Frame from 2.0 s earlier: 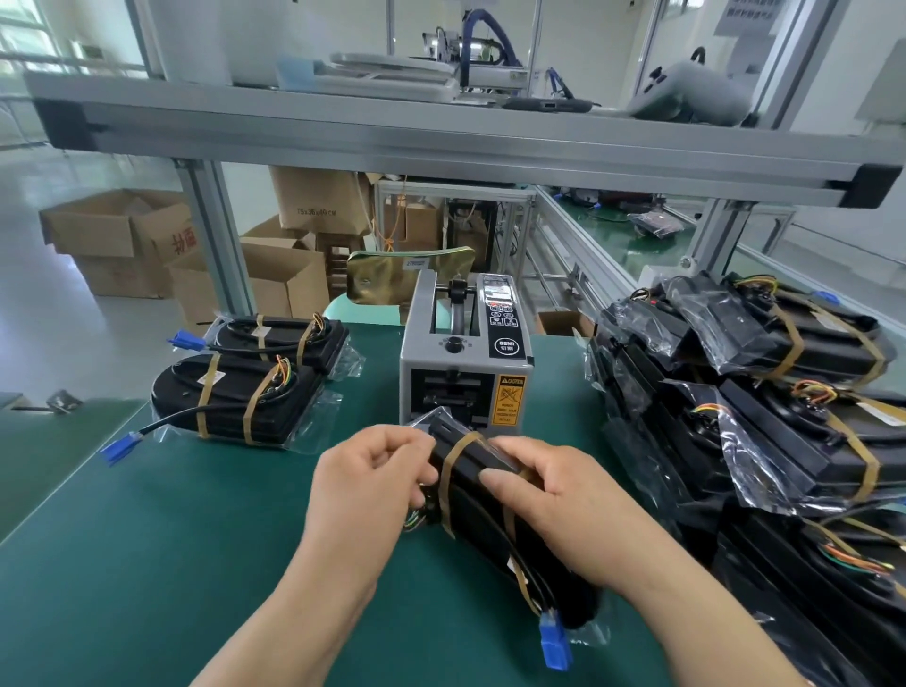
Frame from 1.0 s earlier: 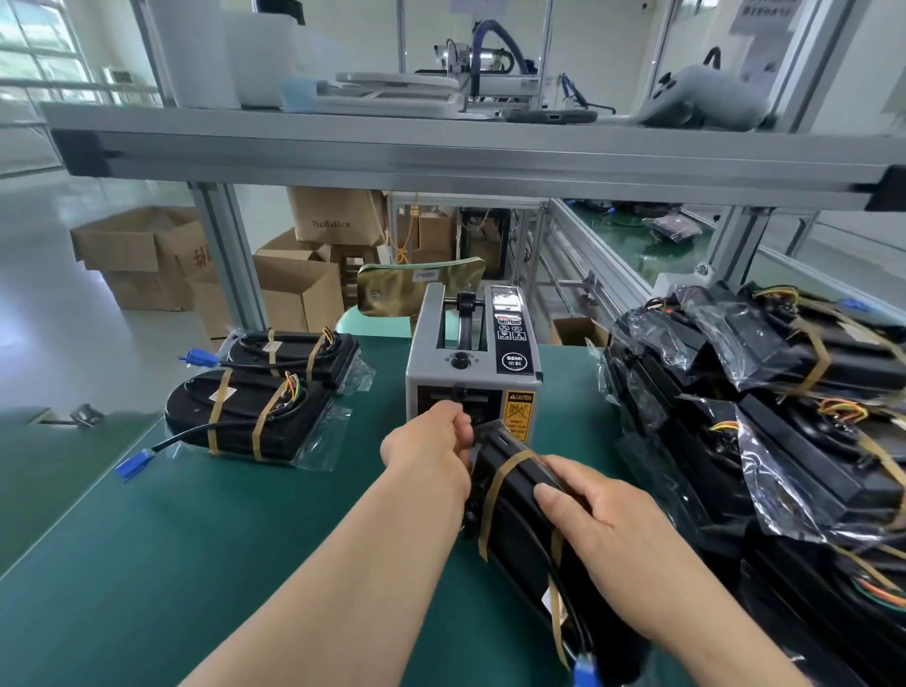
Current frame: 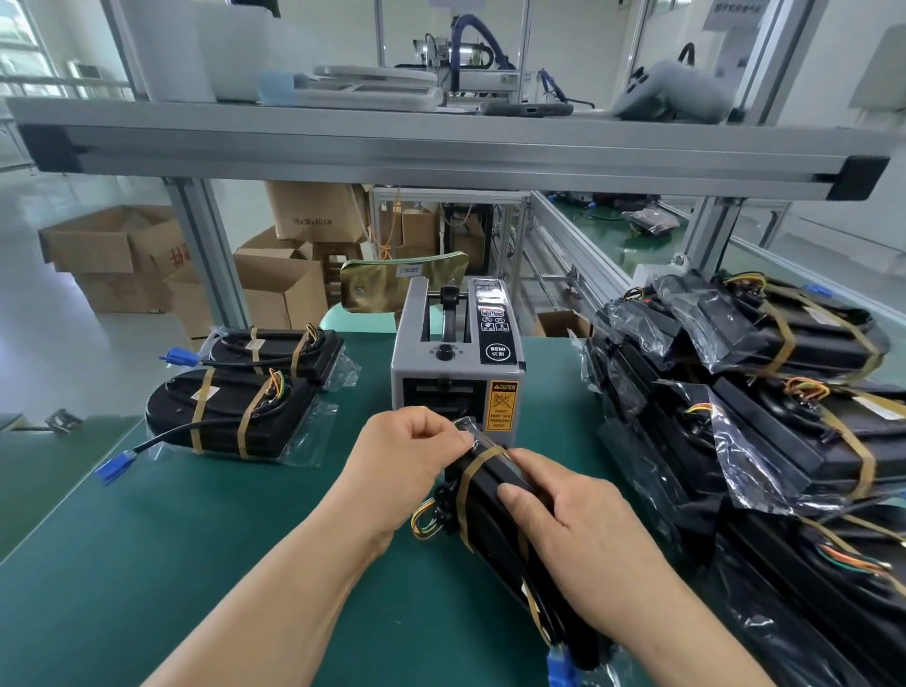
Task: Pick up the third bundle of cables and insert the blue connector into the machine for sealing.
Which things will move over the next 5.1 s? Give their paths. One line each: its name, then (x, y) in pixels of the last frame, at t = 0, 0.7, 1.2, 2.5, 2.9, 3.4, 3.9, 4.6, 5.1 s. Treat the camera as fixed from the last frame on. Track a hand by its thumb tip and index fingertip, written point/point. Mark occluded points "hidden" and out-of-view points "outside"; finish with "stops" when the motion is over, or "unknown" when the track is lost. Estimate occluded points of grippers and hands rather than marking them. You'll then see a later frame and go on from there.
black taped lamp unit with cable and blue connector: (515, 538) (514, 540) (510, 538) (554, 569) (584, 512) (584, 514) (574, 519) stops
left hand: (468, 431)/(461, 450) (474, 435)/(450, 421) (448, 428)/(457, 449) (420, 463)/(453, 463) (438, 408)/(442, 414) (446, 403)/(443, 406) (501, 412)/(495, 433) (552, 453)/(553, 464) (557, 451)/(556, 461)
right hand: (502, 481)/(492, 465) (497, 486)/(490, 469) (501, 486)/(490, 470) (457, 512)/(492, 503) (582, 468)/(603, 393) (583, 539)/(609, 443) (576, 572)/(578, 465) (561, 565)/(563, 470) (563, 564)/(566, 469)

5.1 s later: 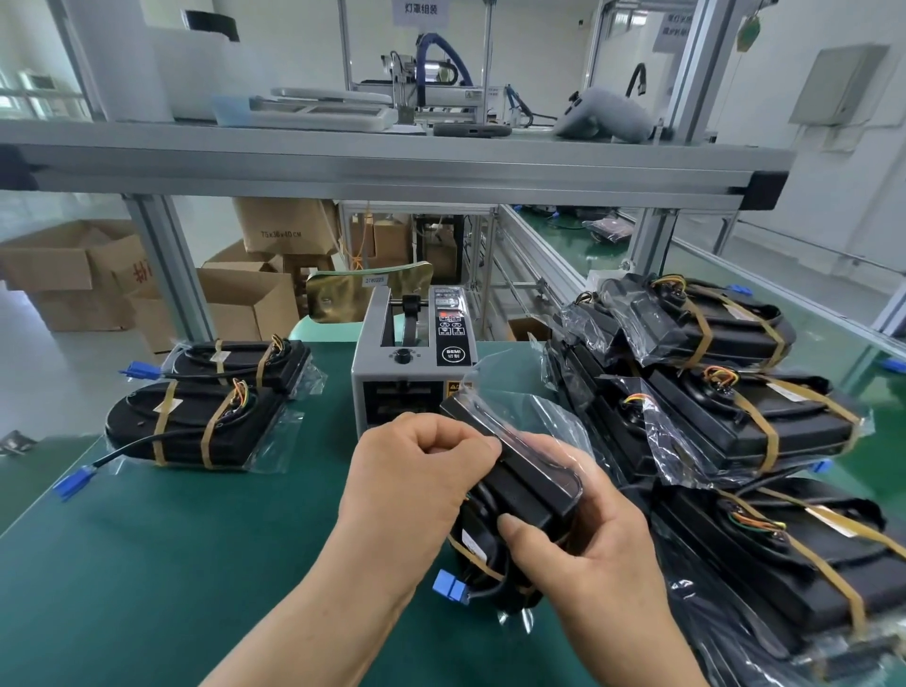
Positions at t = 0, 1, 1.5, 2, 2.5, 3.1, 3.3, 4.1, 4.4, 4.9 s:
black taped lamp unit with cable and blue connector: (510, 503) (510, 502) (517, 505) (446, 497) (436, 515) (479, 529) (479, 530) (471, 523) (475, 538) (482, 553)
left hand: (496, 438)/(494, 447) (515, 454)/(457, 424) (495, 468)/(470, 394) (472, 522)/(474, 441) (492, 553)/(477, 475) (396, 410)/(405, 414) (402, 406)/(406, 412) (429, 434)/(433, 451) (490, 503)/(489, 519) (513, 525)/(517, 543)
right hand: (501, 539)/(499, 453) (506, 541)/(504, 455) (540, 540)/(540, 446) (509, 548)/(526, 491) (498, 541)/(505, 490) (533, 595)/(555, 522) (532, 606)/(549, 535) (511, 573)/(540, 527) (507, 575)/(536, 533) (522, 576)/(530, 538)

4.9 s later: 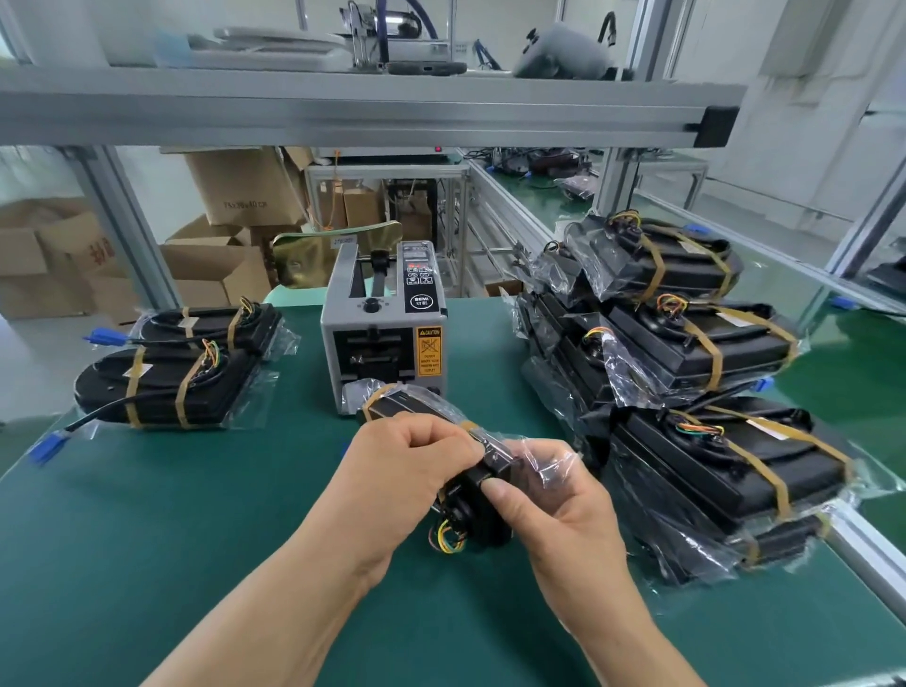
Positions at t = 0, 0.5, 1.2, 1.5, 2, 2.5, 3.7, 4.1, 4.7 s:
black taped lamp unit with cable and blue connector: (450, 470) (447, 471) (440, 464) (435, 466) (441, 462) (436, 455) (451, 456) (453, 458) (448, 470)
left hand: (478, 444)/(482, 458) (481, 450)/(478, 460) (476, 454)/(466, 438) (471, 439)/(449, 431) (481, 453)/(457, 428) (368, 368)/(378, 372) (405, 378)/(407, 388) (403, 386)/(407, 394) (405, 392)/(404, 408)
right hand: (488, 487)/(495, 456) (480, 490)/(488, 457) (477, 489)/(485, 459) (474, 495)/(483, 460) (470, 486)/(491, 462) (476, 458)/(480, 436) (473, 478)/(488, 449) (408, 396)/(422, 379) (414, 371)/(431, 390)

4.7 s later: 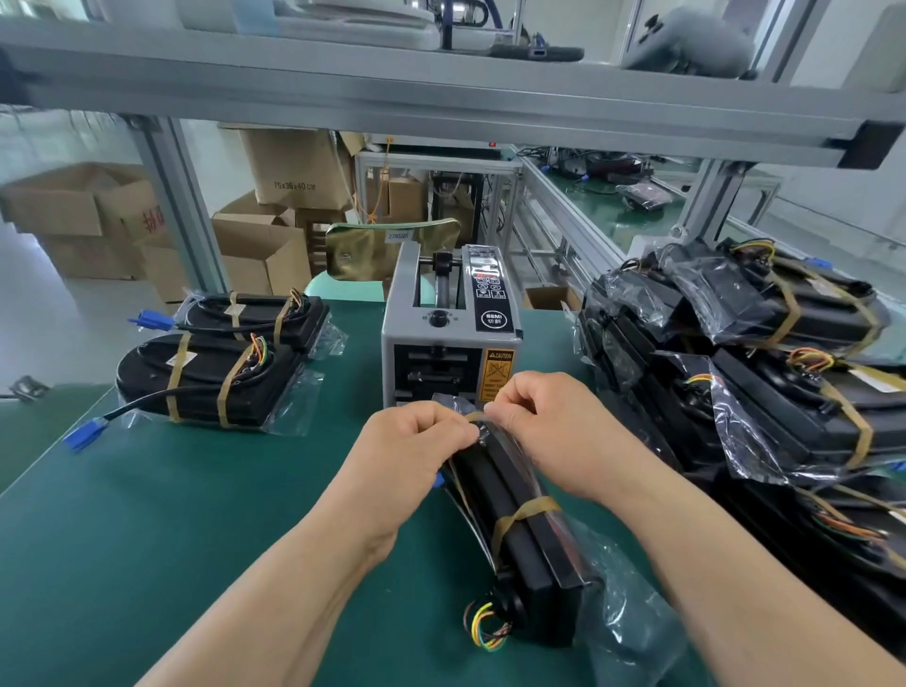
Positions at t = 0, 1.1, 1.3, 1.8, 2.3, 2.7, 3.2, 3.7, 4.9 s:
black taped lamp unit with cable and blue connector: (518, 527) (514, 525) (515, 524) (504, 527) (514, 530) (554, 539) (374, 572) (195, 296) (254, 290)
left hand: (474, 427)/(474, 449) (478, 417)/(478, 437) (485, 419)/(471, 443) (476, 405)/(456, 426) (480, 432)/(467, 412) (495, 461)/(504, 422) (290, 486)/(328, 493) (113, 224)/(126, 266) (179, 284)/(186, 285)
right hand: (484, 401)/(500, 425) (490, 399)/(499, 420) (489, 398)/(500, 421) (487, 401)/(499, 428) (497, 402)/(509, 423) (497, 417)/(517, 431) (342, 461)/(331, 482) (258, 310)/(291, 301) (287, 293)/(321, 286)

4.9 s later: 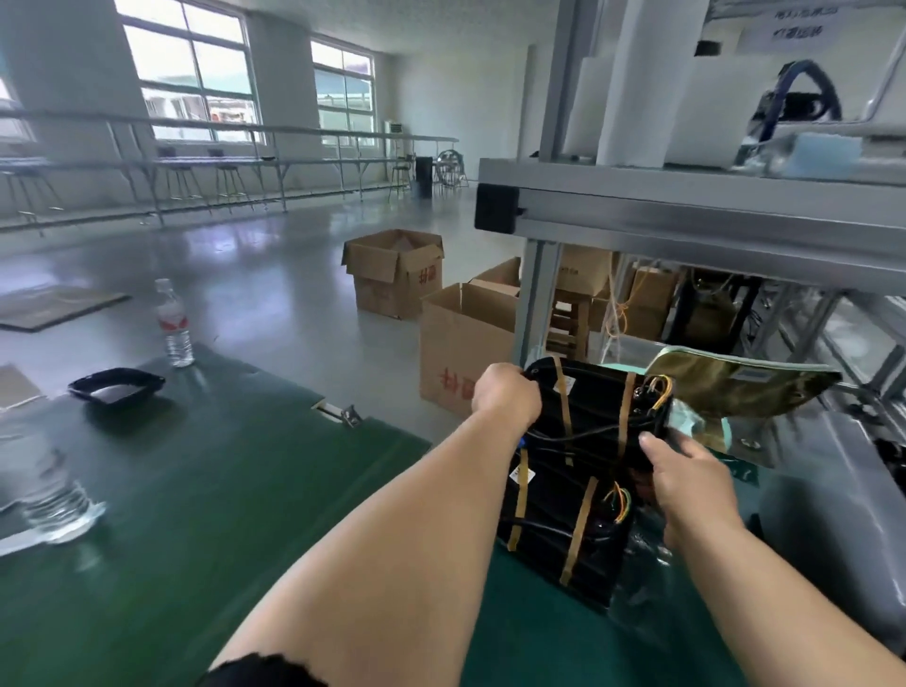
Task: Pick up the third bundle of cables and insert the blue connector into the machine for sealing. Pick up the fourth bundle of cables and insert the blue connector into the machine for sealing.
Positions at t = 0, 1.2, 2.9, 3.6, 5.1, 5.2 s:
black taped lamp unit with cable and blue connector: (592, 411) (646, 436) stops

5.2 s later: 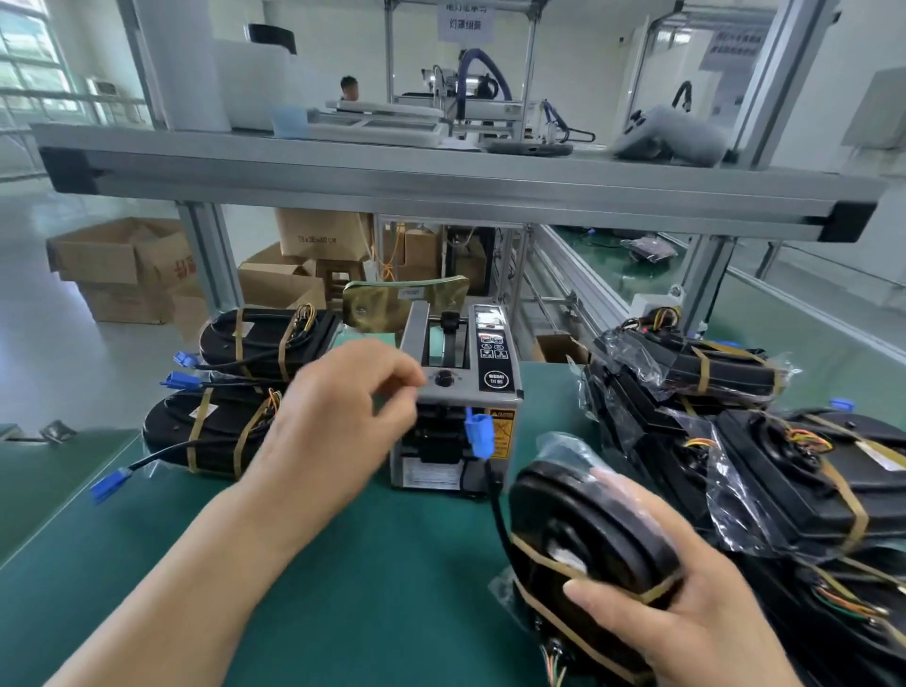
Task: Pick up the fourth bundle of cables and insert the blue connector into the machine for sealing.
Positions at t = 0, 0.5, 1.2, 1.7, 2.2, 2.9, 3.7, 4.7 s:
black taped lamp unit with cable and blue connector: (592, 574) (585, 558) (584, 566) (578, 577) (569, 577) (567, 577) (557, 573) (474, 582)
left hand: (410, 393)/(427, 391) (440, 441)/(442, 446) (438, 426)/(427, 435) (542, 494)/(528, 518) (554, 484)/(539, 512) (562, 494)/(543, 509) (536, 464)/(524, 485) (492, 600)/(503, 510)
right hand: (551, 620)/(576, 488) (537, 606)/(579, 501) (545, 629)/(586, 496) (559, 560)/(584, 497) (656, 515)/(570, 487) (533, 589)/(550, 493) (525, 596)/(550, 486) (612, 518)/(593, 470)

